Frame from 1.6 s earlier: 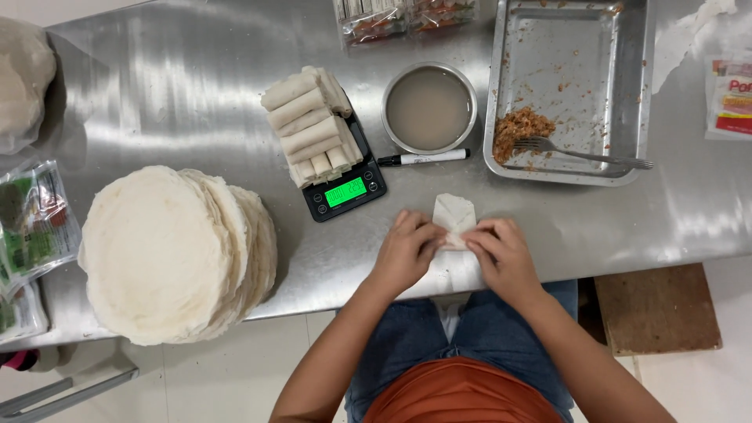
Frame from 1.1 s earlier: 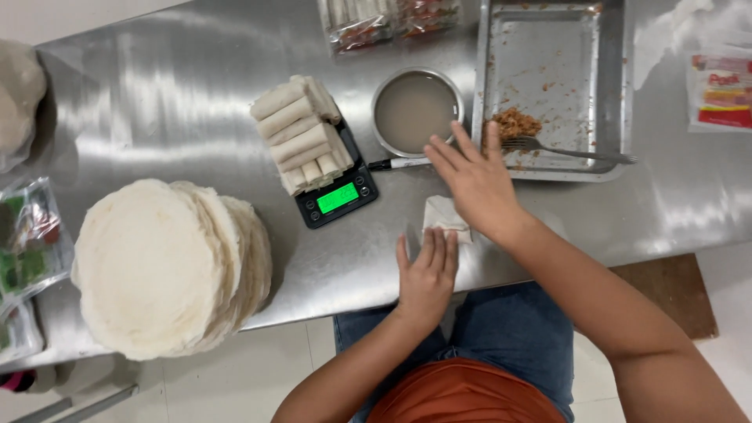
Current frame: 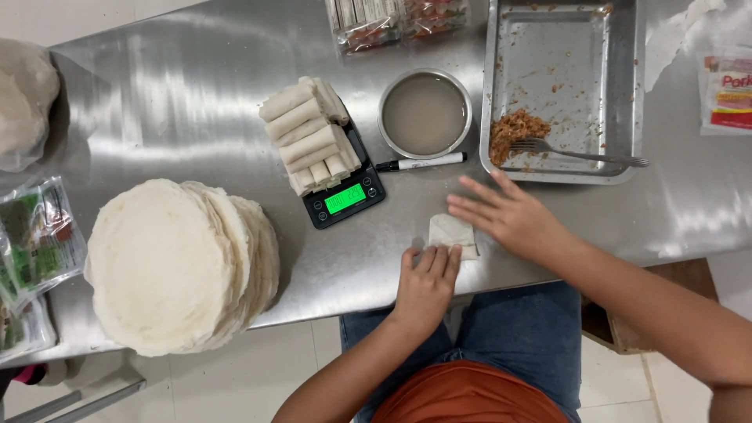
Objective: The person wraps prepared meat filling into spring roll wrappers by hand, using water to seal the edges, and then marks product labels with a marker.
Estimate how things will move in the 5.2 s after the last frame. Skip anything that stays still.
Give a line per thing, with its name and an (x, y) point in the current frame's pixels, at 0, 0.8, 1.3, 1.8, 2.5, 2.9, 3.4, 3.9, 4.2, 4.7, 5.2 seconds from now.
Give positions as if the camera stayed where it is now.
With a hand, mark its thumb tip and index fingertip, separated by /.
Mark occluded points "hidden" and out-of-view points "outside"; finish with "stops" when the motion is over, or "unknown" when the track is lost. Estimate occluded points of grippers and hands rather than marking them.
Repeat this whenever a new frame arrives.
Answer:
hand-rolled spring roll: (454, 241) (449, 238) (447, 220) (451, 234) (353, 157) (292, 149) stops
red printed plastic pouch: (729, 94) (729, 94) (729, 94) (729, 94) hidden hidden (751, 107) (525, 244) (458, 263) (387, 271) (420, 251)
red printed plastic pouch: hidden hidden hidden hidden hidden hidden hidden outside outside (747, 96) (508, 231)
left hand: (450, 261)/(460, 249) (437, 238)/(435, 237) (429, 220)/(431, 217) (439, 244)/(436, 235) (394, 247)/(390, 228) (397, 255)/(403, 240) (404, 244)/(409, 233) (460, 263)/(484, 247) (433, 278)/(426, 241) (425, 285)/(428, 261) (432, 260)/(456, 245)
right hand: (485, 218)/(448, 210) (466, 239)/(463, 237) (466, 217)/(464, 213) (466, 238)/(457, 225) (374, 162)/(365, 141) (406, 132)/(391, 120) (689, 138)/(702, 132) (490, 294)/(479, 291) (694, 116)/(689, 117) (746, 112)/(747, 106) (492, 263)/(492, 256)

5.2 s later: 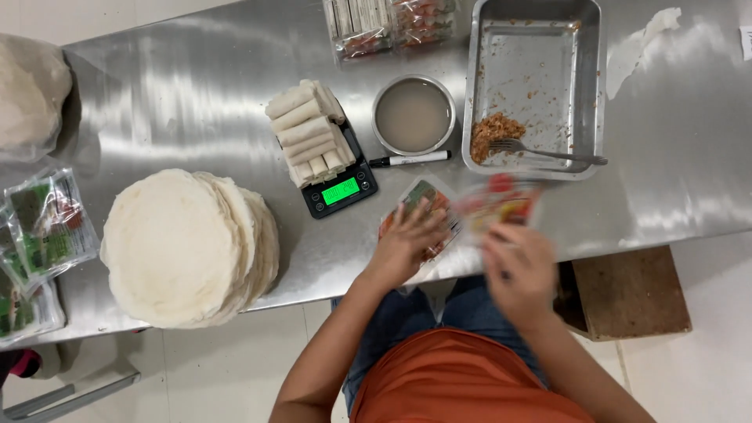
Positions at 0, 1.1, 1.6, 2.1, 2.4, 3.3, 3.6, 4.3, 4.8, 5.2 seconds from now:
red printed plastic pouch: (419, 223) (388, 193) (388, 193) (388, 193) (388, 193) (388, 193) (388, 193) (407, 223) (424, 232) (414, 216)
red printed plastic pouch: (499, 207) (428, 229) (433, 237) (432, 234) (444, 251) (415, 229) (422, 230) (416, 226) (433, 229) (439, 204)
left hand: (427, 249)/(450, 234) (377, 222)/(387, 221) (400, 239)/(395, 229) (394, 227)/(377, 212) (422, 253)/(419, 234) (364, 219)/(361, 228) (383, 234)/(367, 211) (397, 247)/(398, 252) (422, 273)/(420, 281) (439, 257)/(437, 246)
right hand: (485, 247)/(484, 240) (467, 218)/(469, 214) (455, 236)/(488, 204) (475, 227)/(477, 204) (474, 223)/(440, 216) (414, 280)/(402, 264) (417, 297)/(420, 271) (467, 277)/(439, 272) (460, 226)/(449, 211) (475, 177)/(479, 154)

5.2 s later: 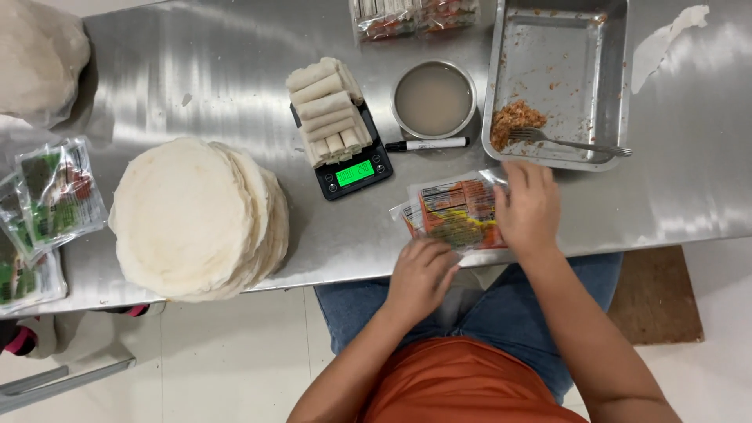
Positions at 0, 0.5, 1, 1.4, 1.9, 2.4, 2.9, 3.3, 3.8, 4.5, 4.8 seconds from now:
white marker pen: (435, 143) (438, 148) (615, 285) (581, 303) (588, 298) (619, 295) (540, 246) (526, 177) (481, 193) (480, 195) (502, 192)
black marker cap: (396, 147) (404, 132) (566, 316) (562, 311) (558, 303) (553, 296) (493, 276) hidden hidden hidden hidden
left hand: (459, 267)/(458, 256) (454, 248)/(447, 218) (524, 345)/(523, 298) (484, 323)/(481, 306) (492, 332)/(487, 315) (557, 341)/(561, 305) (519, 329)/(491, 318) (499, 336)/(465, 305) (486, 317)/(472, 300) (481, 304)/(473, 293) (481, 305)/(474, 296)
right hand: (498, 188)/(504, 166) (462, 166)/(450, 148) (638, 270)/(640, 246) (567, 292)/(588, 283) (553, 299)/(585, 287) (586, 301)/(577, 297) (565, 246)/(547, 293) (621, 196)/(531, 201) (468, 221)/(469, 241) (469, 223)/(468, 239) (493, 216)/(489, 230)

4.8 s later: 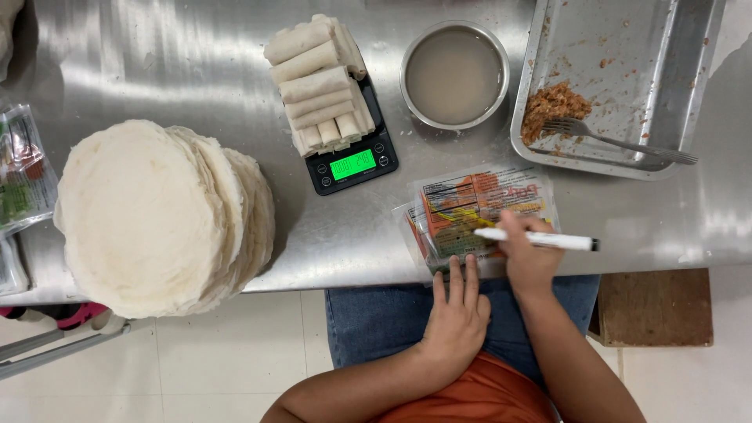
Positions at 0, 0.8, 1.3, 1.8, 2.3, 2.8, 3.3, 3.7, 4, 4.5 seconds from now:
white marker pen: (537, 239) (525, 251) (526, 255) (512, 259) (558, 246) (554, 247) (556, 248) (562, 247) (558, 248) (586, 237)
left hand: (482, 306)/(475, 295) (483, 307)/(482, 284) (485, 308)/(485, 280) (485, 308)/(483, 283) (483, 308)/(483, 283) (481, 306)/(483, 281) (482, 305)/(482, 279) (483, 306)/(483, 279) (483, 306)/(483, 280) (491, 319)/(477, 301)
right hand: (505, 215)/(499, 229) (485, 223)/(484, 241) (481, 230)/(483, 258) (465, 234)/(482, 272) (514, 220)/(511, 241) (513, 221)/(511, 237) (515, 219)/(513, 241) (518, 218)/(518, 243) (516, 219)/(518, 244) (543, 209)/(539, 230)

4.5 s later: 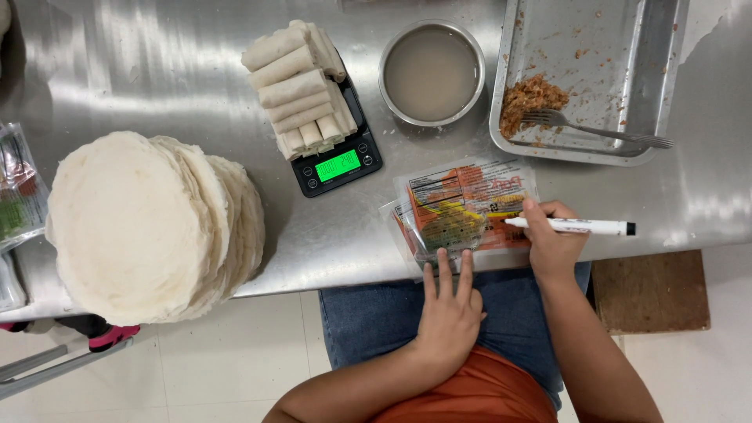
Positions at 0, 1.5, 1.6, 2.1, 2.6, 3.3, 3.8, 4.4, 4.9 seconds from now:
white marker pen: (571, 226) (514, 243) (520, 243) (527, 245) (634, 264) (591, 256) (588, 252) (589, 252) (597, 251)
black marker cap: hidden hidden (431, 266) (406, 216) (371, 154) hidden hidden (244, 11) (401, 213)
red printed plastic pouch: (470, 208) (464, 188) (464, 188) (457, 186) (419, 81) outside hidden outside (555, 91)
left hand: (484, 312)/(469, 295) (459, 287)/(438, 276) (444, 269)/(424, 267) (402, 214)/(410, 208) (403, 116)/(394, 128) unknown
right hand: (528, 200)/(526, 221) (476, 222)/(472, 240) (482, 220)/(475, 237) (490, 220)/(487, 238) (608, 238)/(592, 262) (565, 222)/(553, 243) (560, 220)/(547, 238) (561, 219)/(550, 240) (572, 219)/(560, 241)

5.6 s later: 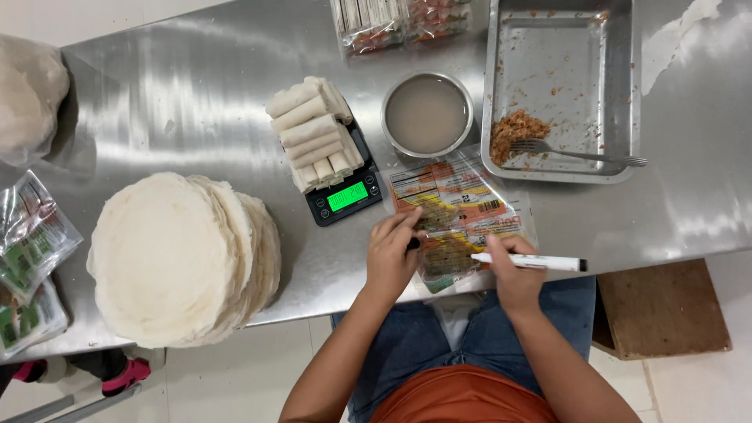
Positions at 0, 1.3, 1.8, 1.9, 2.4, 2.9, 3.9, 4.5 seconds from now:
white marker pen: (529, 261) (499, 258) (513, 263) (507, 263) (509, 265) (490, 271) (534, 263) (536, 263)
black marker cap: (414, 243) (417, 275) stops
left hand: (423, 233)/(417, 236) (432, 266)/(419, 274) stops
right hand: (490, 237)/(489, 251) (458, 238)/(462, 252) (473, 240)/(474, 256) (470, 241)/(472, 255) (471, 241)/(471, 260) (450, 253)/(460, 270) (492, 241)/(497, 258) (497, 241)/(499, 260)

